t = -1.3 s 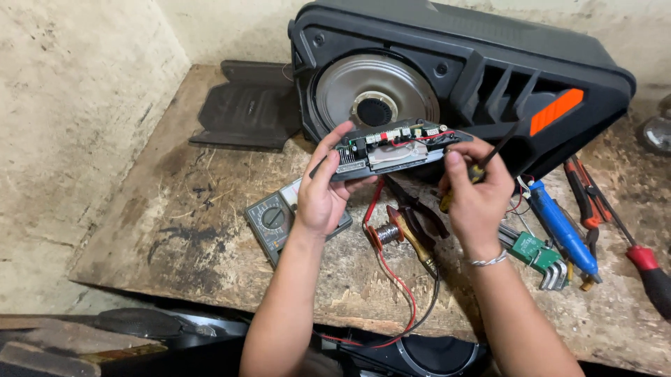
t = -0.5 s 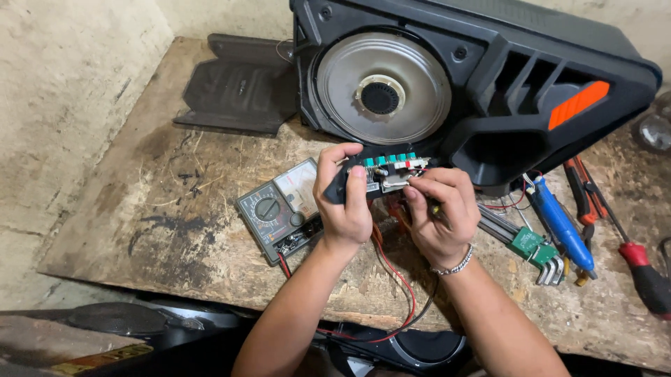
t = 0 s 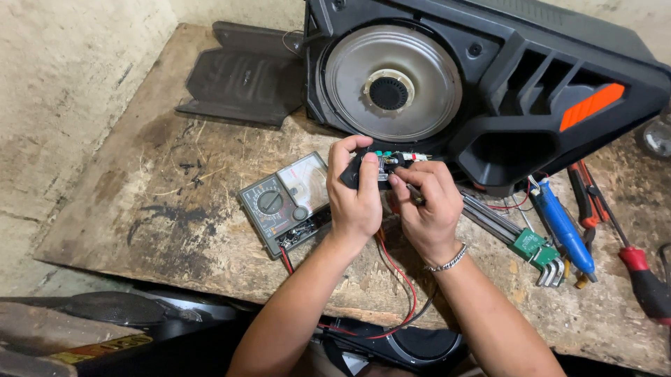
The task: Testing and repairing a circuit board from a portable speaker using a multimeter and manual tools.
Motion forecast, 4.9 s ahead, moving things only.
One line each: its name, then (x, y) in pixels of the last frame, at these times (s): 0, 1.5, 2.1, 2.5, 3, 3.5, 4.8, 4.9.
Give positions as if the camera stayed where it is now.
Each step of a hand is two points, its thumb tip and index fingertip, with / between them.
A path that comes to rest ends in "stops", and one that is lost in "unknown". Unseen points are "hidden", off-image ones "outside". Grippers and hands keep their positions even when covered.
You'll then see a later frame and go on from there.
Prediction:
black control panel with circuit board: (386, 167) (389, 165) (388, 162) (388, 163) (390, 164) (390, 163) (345, 199) (347, 201)
yellow and black screwdriver: (415, 195) (424, 185) (422, 186) (422, 188) (422, 187) (423, 184) (393, 178) (392, 180)
left hand: (368, 156)/(369, 144) (371, 154)/(370, 143) (367, 151)/(367, 143) (369, 152)/(369, 143) (372, 153)/(373, 144) (374, 153)/(373, 144) (331, 123)/(357, 148) (336, 124)/(362, 150)
right hand: (395, 175)/(399, 172) (392, 174)/(397, 172) (392, 174)/(396, 174) (392, 173)/(395, 172) (392, 175)/(399, 176) (393, 173)/(400, 174) (411, 190)/(404, 177) (409, 191)/(403, 179)

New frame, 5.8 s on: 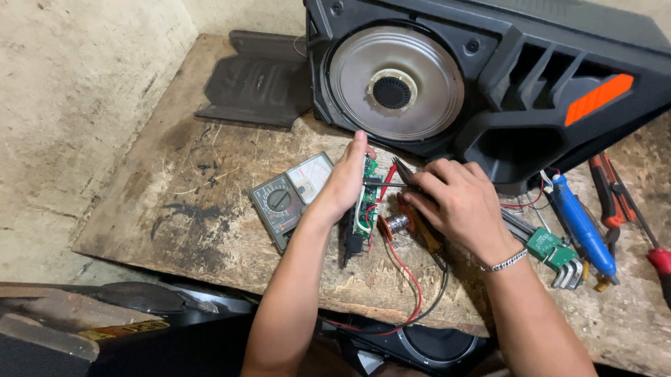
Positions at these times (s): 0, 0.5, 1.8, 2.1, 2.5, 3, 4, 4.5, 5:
black control panel with circuit board: (363, 203) (368, 205) (382, 187) (379, 188) (379, 194) (375, 200) stops
yellow and black screwdriver: (407, 186) (408, 189) (397, 200) (391, 205) (387, 213) (414, 187) (440, 196) (443, 194) (451, 194)
left hand: (357, 131)/(377, 160) (368, 133)/(381, 161) (354, 137)/(378, 149) (348, 137)/(373, 147) (354, 136)/(377, 150) (365, 131)/(382, 154) (369, 132)/(384, 160) (372, 133)/(389, 161) (376, 129)/(395, 157)
right hand: (411, 194)/(413, 182) (410, 194)/(416, 187) (382, 202)/(386, 199) (377, 207)/(381, 201) (386, 216)/(397, 209) (402, 196)/(407, 181) (406, 190)/(412, 191) (408, 193)/(413, 193) (411, 194)/(414, 189)

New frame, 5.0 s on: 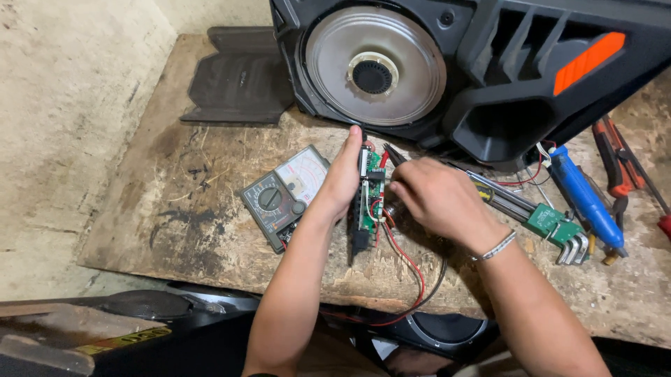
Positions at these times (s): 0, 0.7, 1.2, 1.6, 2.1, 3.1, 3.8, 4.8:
black control panel with circuit board: (366, 197) (341, 187) (343, 192) (343, 192) (344, 191) (346, 195) stops
yellow and black screwdriver: (440, 182) (414, 161) (420, 178) (416, 182) (417, 184) (416, 172) (415, 172) (415, 192)
left hand: (355, 122)/(379, 148) (310, 113)/(341, 139) (325, 118)/(349, 144) (327, 118)/(351, 145) (325, 118)/(349, 146) (324, 124)/(350, 149) (321, 124)/(347, 149) (330, 129)/(352, 156)
right hand: (399, 186)/(402, 180) (427, 177)/(420, 144) (426, 186)/(429, 174) (425, 186)/(424, 181) (425, 187)/(423, 181) (438, 174)/(448, 159) (434, 175)/(449, 157) (427, 181)/(419, 195)

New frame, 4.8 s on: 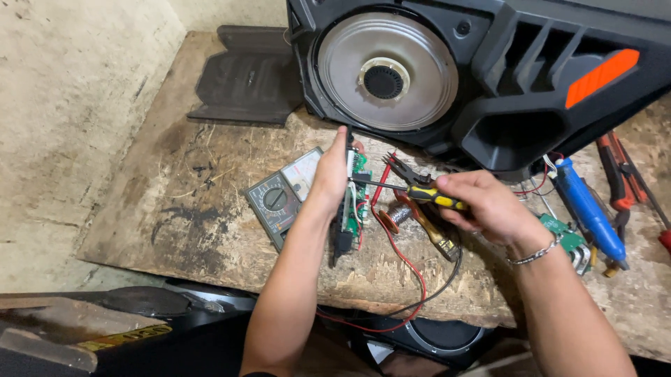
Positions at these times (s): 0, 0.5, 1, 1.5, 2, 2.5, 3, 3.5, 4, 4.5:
black control panel with circuit board: (351, 196) (356, 200) (354, 200) (359, 202) (365, 202) (361, 197) (366, 198) (353, 178) (394, 147) (387, 158)
yellow and black screwdriver: (423, 194) (425, 200) (415, 201) (423, 207) (436, 222) (423, 210) (431, 222) hidden hidden hidden
left hand: (341, 128)/(361, 155) (358, 132)/(374, 163) (360, 134)/(373, 162) (364, 136)/(378, 164) (374, 136)/(388, 165) (368, 133)/(384, 159) (371, 132)/(390, 161) (317, 112)/(349, 130) (360, 124)/(365, 112) (367, 131)/(364, 131)
right hand: (435, 183)/(427, 197) (432, 209)/(422, 201) (432, 218)/(421, 200) (440, 222)/(431, 210) (440, 216)/(434, 215) (437, 226)/(430, 210) (436, 223)/(430, 215) (433, 184)/(434, 163) (418, 169)/(411, 151) (416, 179)/(408, 161)

